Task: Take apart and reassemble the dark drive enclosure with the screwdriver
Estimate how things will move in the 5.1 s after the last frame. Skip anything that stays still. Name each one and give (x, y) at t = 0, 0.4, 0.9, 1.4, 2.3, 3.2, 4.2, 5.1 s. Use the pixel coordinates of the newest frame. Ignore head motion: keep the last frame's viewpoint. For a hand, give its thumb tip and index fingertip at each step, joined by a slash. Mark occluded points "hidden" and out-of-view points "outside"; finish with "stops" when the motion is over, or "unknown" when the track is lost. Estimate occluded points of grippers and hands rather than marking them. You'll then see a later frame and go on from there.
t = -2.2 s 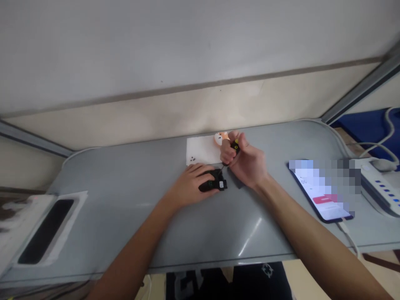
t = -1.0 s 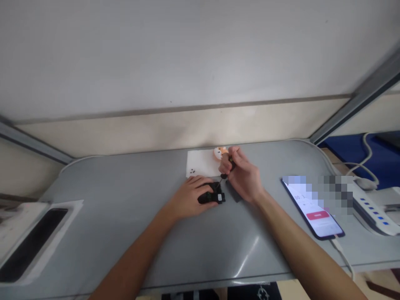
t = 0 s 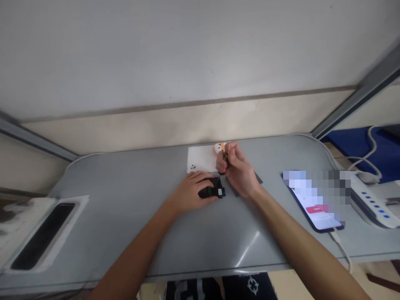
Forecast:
black and yellow screwdriver: (225, 161) (229, 159) (228, 159) (226, 161) (224, 160) (226, 161) (224, 163) (245, 150)
left hand: (218, 197)/(213, 191) (218, 197)/(213, 191) (218, 198)/(214, 192) (217, 197)/(213, 191) (217, 197)/(212, 191) (216, 198)/(214, 186) (216, 199)/(217, 184) (206, 176)/(207, 179)
right hand: (230, 149)/(228, 154) (241, 139)/(229, 151) (238, 142)/(229, 152) (236, 143)/(227, 154) (231, 147)/(222, 152) (234, 145)/(225, 155) (232, 148)/(222, 159) (263, 130)/(247, 141)

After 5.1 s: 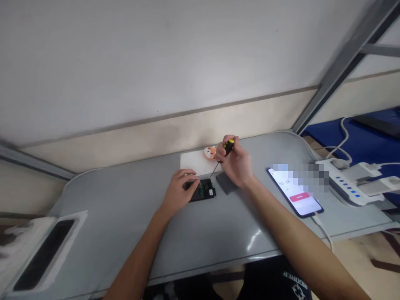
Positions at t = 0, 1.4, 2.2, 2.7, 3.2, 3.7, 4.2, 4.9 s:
black and yellow screwdriver: (226, 151) (198, 172) (186, 167) (194, 164) stops
left hand: (197, 179)/(198, 181) (189, 185)/(193, 188) stops
right hand: (237, 132)/(226, 143) (201, 161)/(200, 168) (187, 158)/(190, 158) (199, 147)/(195, 158) (201, 145)/(195, 157) (199, 146)/(192, 159) (196, 149)/(193, 157) (199, 149)/(194, 152)

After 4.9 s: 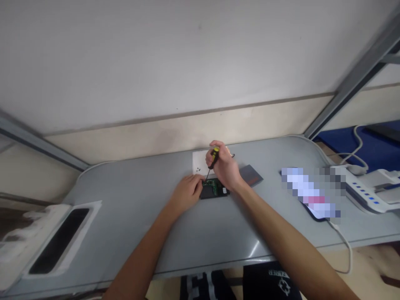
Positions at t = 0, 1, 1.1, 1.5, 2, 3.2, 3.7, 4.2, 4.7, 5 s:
right hand: (221, 144)/(214, 148) (220, 143)/(214, 152) (218, 145)/(213, 152) (215, 146)/(210, 155) (219, 143)/(214, 152) (218, 146)/(216, 151) (218, 145)/(218, 150) (220, 144)/(220, 151) (218, 145)/(217, 151) (220, 143)/(216, 150)

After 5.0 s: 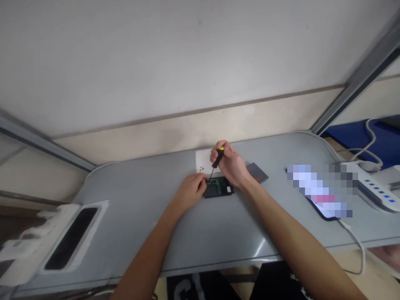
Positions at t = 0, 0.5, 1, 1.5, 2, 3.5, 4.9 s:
black and yellow screwdriver: (217, 159) (217, 157) (214, 157) (215, 159) (214, 157) (217, 157) (247, 142)
left hand: (204, 180)/(209, 181) (204, 181)/(209, 181) (204, 181)/(208, 181) (204, 180)/(209, 181) (203, 181)/(208, 181) (205, 181)/(210, 181) (218, 159)/(219, 162)
right hand: (223, 141)/(219, 148) (223, 141)/(219, 148) (219, 144)/(215, 150) (220, 143)/(216, 150) (218, 144)/(213, 153) (225, 141)/(215, 148) (259, 128)/(245, 135)

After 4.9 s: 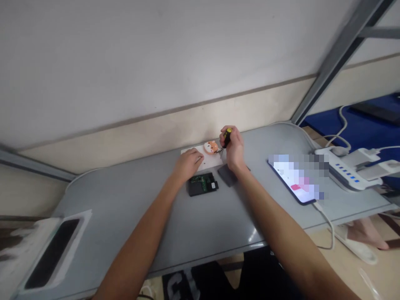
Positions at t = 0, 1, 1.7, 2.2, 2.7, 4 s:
black and yellow screwdriver: (226, 139) (227, 172) (227, 177) (234, 174) (232, 177) (228, 175)
green circuit board: (204, 182) (198, 179) (216, 223) (209, 222) stops
dark enclosure cover with red lettering: (228, 175) (220, 174) (218, 177) (222, 176) (221, 176) (219, 178)
left hand: (203, 158)/(204, 160) (205, 184)/(201, 164) (219, 218)/(221, 198) (187, 187)/(188, 176) (191, 195)/(188, 183) (194, 201)/(196, 192)
right hand: (236, 124)/(224, 132) (221, 174)/(221, 165) (224, 173)/(220, 172) (232, 175)/(228, 173) (229, 178)/(226, 175) (225, 177)/(222, 175)

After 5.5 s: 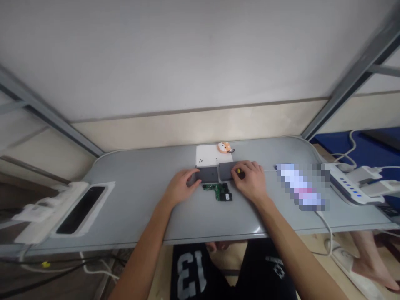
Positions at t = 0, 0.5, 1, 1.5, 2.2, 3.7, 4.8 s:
left hand: (199, 180)/(200, 172) (192, 173)/(194, 167) (191, 174)/(194, 167) (190, 175)/(193, 167) (193, 176)/(196, 169) (198, 183)/(196, 167) (199, 181)/(198, 168)

